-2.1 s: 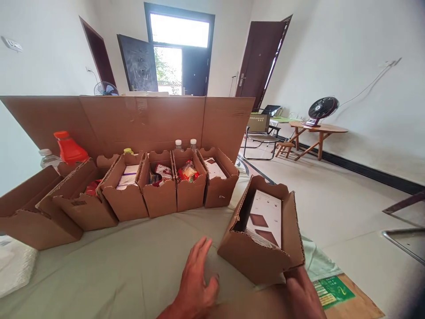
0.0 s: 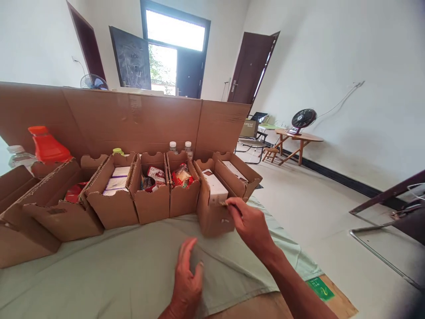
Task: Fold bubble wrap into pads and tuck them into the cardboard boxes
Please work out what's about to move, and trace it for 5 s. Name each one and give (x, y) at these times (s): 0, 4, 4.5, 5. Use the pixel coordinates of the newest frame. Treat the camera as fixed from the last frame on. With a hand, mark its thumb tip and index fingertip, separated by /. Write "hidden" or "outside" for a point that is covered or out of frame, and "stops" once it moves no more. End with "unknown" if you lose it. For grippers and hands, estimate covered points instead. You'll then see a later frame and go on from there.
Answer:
cardboard box with white carton: (215, 198) (182, 212) stops

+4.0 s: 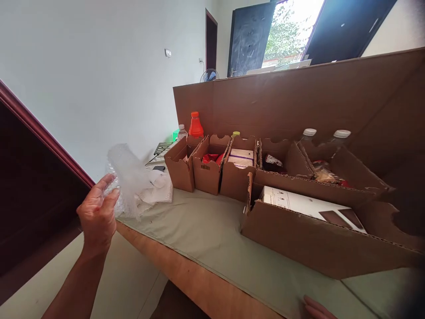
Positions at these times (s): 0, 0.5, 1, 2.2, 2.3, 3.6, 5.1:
bubble wrap sheet: (126, 180) (193, 271) (199, 280) (223, 290) (225, 291) (223, 267) (210, 254)
left hand: (120, 187)/(113, 175) (156, 272)/(185, 277) (176, 243)/(183, 239) outside/(213, 307) (181, 317)/(211, 306) (188, 250)/(185, 242) (192, 304)/(207, 287)

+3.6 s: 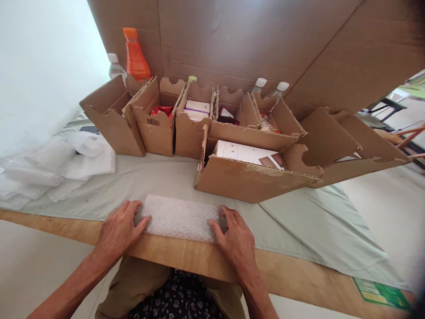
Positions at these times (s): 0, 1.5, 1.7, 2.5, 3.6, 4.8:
bubble wrap sheet: (181, 218) (168, 213) (168, 210) (170, 206) (165, 213) (158, 229)
left hand: (144, 215)/(141, 208) (151, 259)/(165, 242) (152, 244)/(164, 239) (153, 230)/(159, 222) (150, 232)/(157, 226) (159, 239)/(166, 222)
right hand: (214, 218)/(218, 207) (178, 238)/(173, 234) (183, 238)/(177, 232) (189, 229)/(185, 218) (181, 241)/(167, 233) (171, 241)/(164, 237)

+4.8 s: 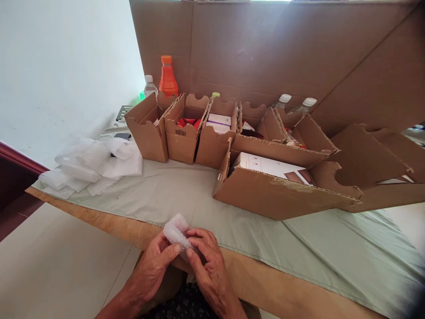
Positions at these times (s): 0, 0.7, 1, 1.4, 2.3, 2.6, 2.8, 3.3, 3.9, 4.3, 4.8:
cardboard box with white carton: (279, 182) (279, 182) (279, 182) (279, 182) (279, 182) (279, 182) (279, 182) (279, 182) (317, 166) (264, 193) (271, 227)
bubble wrap sheet: (178, 234) (204, 266) (214, 277) (301, 156) (237, 164) (236, 163) (234, 162) (234, 162) (226, 141) (208, 166) (224, 192)
left hand: (181, 243)/(186, 228) (217, 278)/(214, 282) (215, 292)/(221, 288) (196, 246)/(200, 240) (194, 247)/(202, 246) (197, 249)/(203, 247) (197, 239)/(201, 237) (225, 195)/(211, 168) (242, 202)/(226, 164) (213, 216)/(204, 189) (222, 233)/(216, 207)
right hand: (191, 248)/(184, 243) (215, 272)/(210, 255) (232, 276)/(230, 276) (331, 141)/(328, 139) (238, 153)/(234, 153) (239, 153)/(230, 155) (275, 157)/(263, 155) (340, 222)/(348, 205) (353, 227)/(363, 203) (302, 241)/(301, 222) (314, 277)/(311, 260)

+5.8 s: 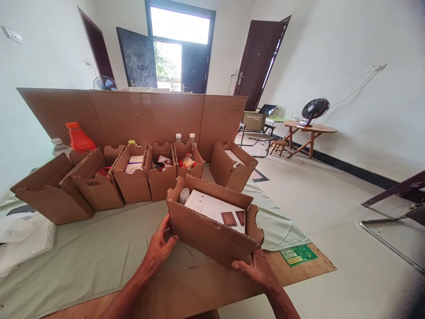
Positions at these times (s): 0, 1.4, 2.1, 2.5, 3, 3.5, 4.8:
cardboard box with white carton: (212, 222) (232, 194) (222, 177) (222, 178) (217, 169) (209, 163) (209, 163)
cardboard box with red snack bag: (189, 161) (189, 161) (189, 161) (189, 161) (189, 161) (189, 161) (222, 216)
bubble wrap sheet: (185, 195) (215, 169) hidden hidden hidden hidden hidden
left hand: (177, 233)/(173, 212) (191, 236)/(192, 216) (191, 237)/(194, 219) (191, 238)/(195, 223) (191, 237)/(196, 225) (191, 237)/(196, 224) (186, 227)/(186, 206)
right hand: (231, 255)/(243, 220) (226, 218)/(256, 204) (215, 198)/(239, 186) (214, 210)/(222, 199) (213, 196)/(217, 182) (203, 184)/(204, 171) (246, 257)/(253, 238)

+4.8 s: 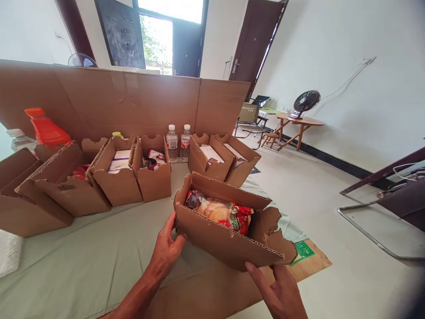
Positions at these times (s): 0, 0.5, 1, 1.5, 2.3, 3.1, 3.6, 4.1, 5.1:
cardboard box with red snack bag: (226, 223) (160, 207) (150, 192) stops
bubble wrap piece: hidden hidden hidden hidden hidden outside outside (69, 279) (166, 254)
left hand: (183, 234)/(183, 209) (127, 248)/(120, 226) (128, 233)/(119, 217) (97, 268)/(103, 247) outside (36, 309)/(48, 281) outside (94, 304)/(110, 287) outside
right hand: (250, 264)/(256, 242) (194, 228)/(193, 217) (181, 218)/(182, 213) (184, 205)/(188, 200) (181, 204)/(183, 204) (179, 209)/(181, 207) (180, 208)/(184, 209) unknown

